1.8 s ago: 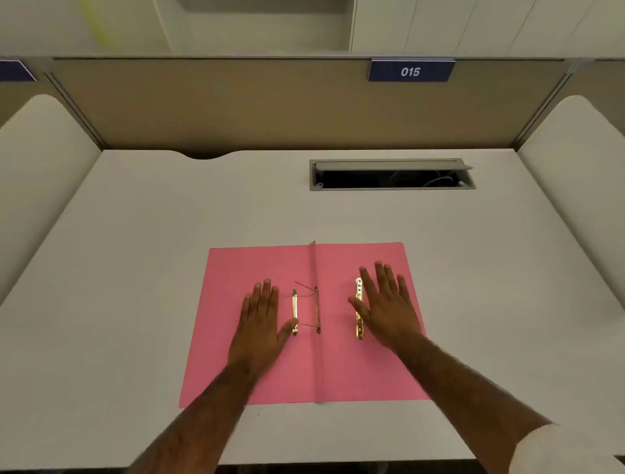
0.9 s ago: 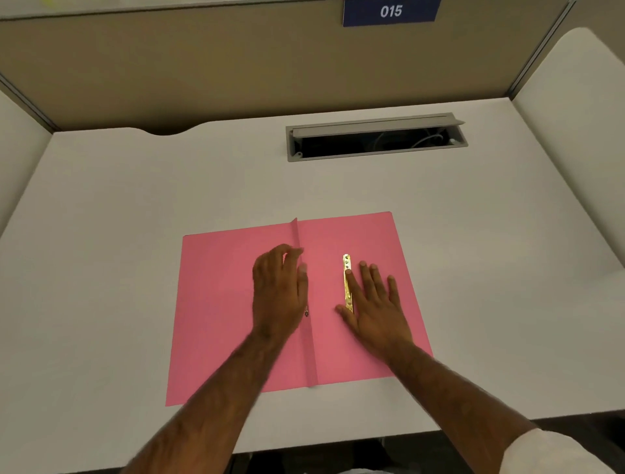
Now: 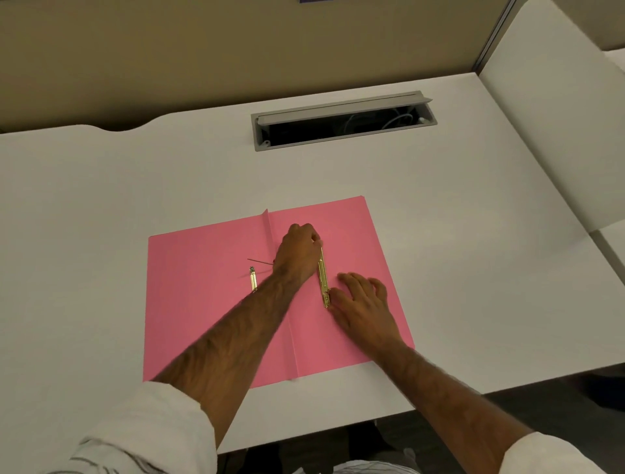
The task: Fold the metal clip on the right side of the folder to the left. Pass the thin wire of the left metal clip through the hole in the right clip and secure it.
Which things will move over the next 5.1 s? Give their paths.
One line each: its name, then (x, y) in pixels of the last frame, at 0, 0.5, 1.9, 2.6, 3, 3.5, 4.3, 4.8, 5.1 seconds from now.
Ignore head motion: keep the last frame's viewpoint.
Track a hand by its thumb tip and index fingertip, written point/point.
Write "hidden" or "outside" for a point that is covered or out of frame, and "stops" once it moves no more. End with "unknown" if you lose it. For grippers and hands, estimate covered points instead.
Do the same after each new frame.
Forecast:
gold perforated metal clip bar: (323, 277) (287, 270) (250, 277) (256, 276) (257, 276) (261, 277) (280, 286) stops
left hand: (317, 239)/(315, 240) (281, 247)/(274, 244) (256, 267)/(253, 272) (263, 265)/(257, 272) (265, 266)/(259, 273) (268, 266)/(262, 274) (280, 276)/(280, 286) (283, 293)/(287, 280) (285, 294)/(288, 280)
right hand: (334, 305)/(336, 294) (291, 286)/(294, 270) (261, 257)/(260, 254) (278, 295)/(268, 292) (277, 300)/(271, 298) (280, 297)/(266, 292) (287, 295)/(287, 294) (290, 292)/(290, 290) (293, 299)/(288, 296)

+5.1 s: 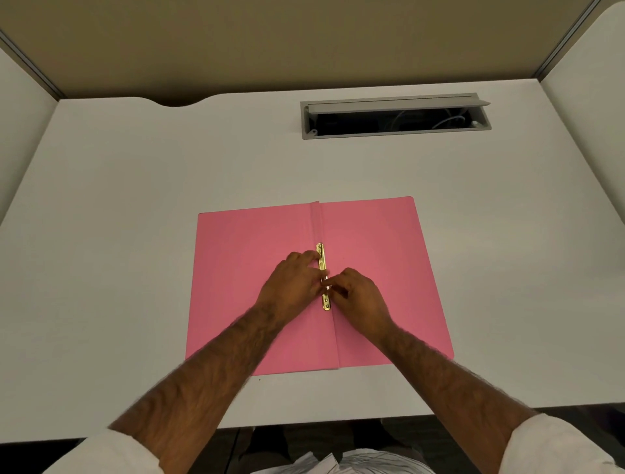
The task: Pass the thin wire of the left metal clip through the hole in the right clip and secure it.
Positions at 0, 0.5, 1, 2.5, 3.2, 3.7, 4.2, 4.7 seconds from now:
left hand: (324, 282)/(327, 270) (322, 285)/(326, 270) (322, 284)/(325, 270) (322, 289)/(327, 274) (316, 289)/(324, 270) (312, 292)/(325, 270) stops
right hand: (331, 289)/(326, 285) (333, 299)/(326, 299) (332, 305)/(328, 303) (331, 248)/(328, 240) (327, 245)/(329, 245) (323, 243)/(322, 244) (326, 241)/(321, 242) (320, 241)/(323, 237)

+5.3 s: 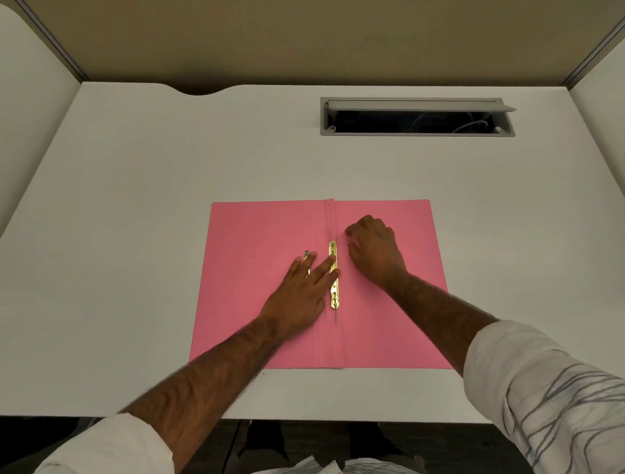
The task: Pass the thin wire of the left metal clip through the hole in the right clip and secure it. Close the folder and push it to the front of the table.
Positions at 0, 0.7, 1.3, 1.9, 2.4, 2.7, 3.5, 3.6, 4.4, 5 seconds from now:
pink paper folder: (324, 281) (324, 281) (322, 268) (325, 247) (354, 236) (384, 240) (397, 251) (397, 254) (393, 235) (309, 159)
left hand: (316, 294)/(334, 269) (291, 272)/(297, 245) (215, 192)/(217, 182) (178, 164)/(222, 184) (263, 167)/(316, 171) (345, 234)/(341, 191) (386, 282)/(376, 242) (382, 285)/(375, 246) (346, 246)/(346, 235) (247, 165)/(247, 150)
right hand: (352, 243)/(351, 234) (353, 258)/(371, 227) (352, 245)/(370, 217) (358, 212)/(373, 192) (307, 203)/(302, 182) (381, 193)/(350, 181) (451, 265)/(451, 250) (445, 270)/(445, 253) (421, 269)/(442, 249) (364, 191)/(368, 170)

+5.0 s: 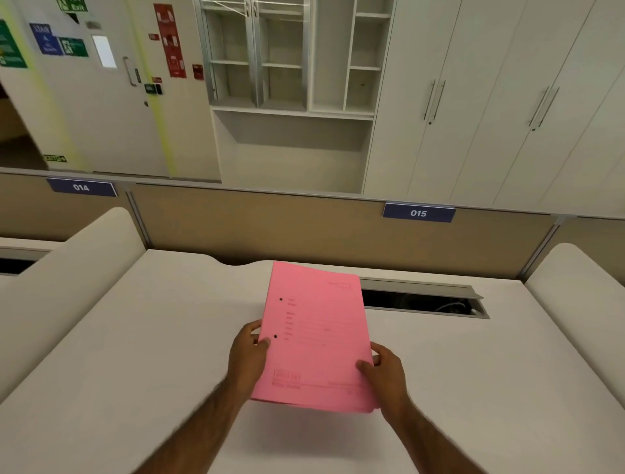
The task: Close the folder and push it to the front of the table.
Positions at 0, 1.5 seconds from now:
pink paper folder: (316, 335) (287, 297)
left hand: (267, 338)/(268, 325) (270, 317)/(254, 299)
right hand: (362, 367)/(365, 347) (303, 320)/(320, 303)

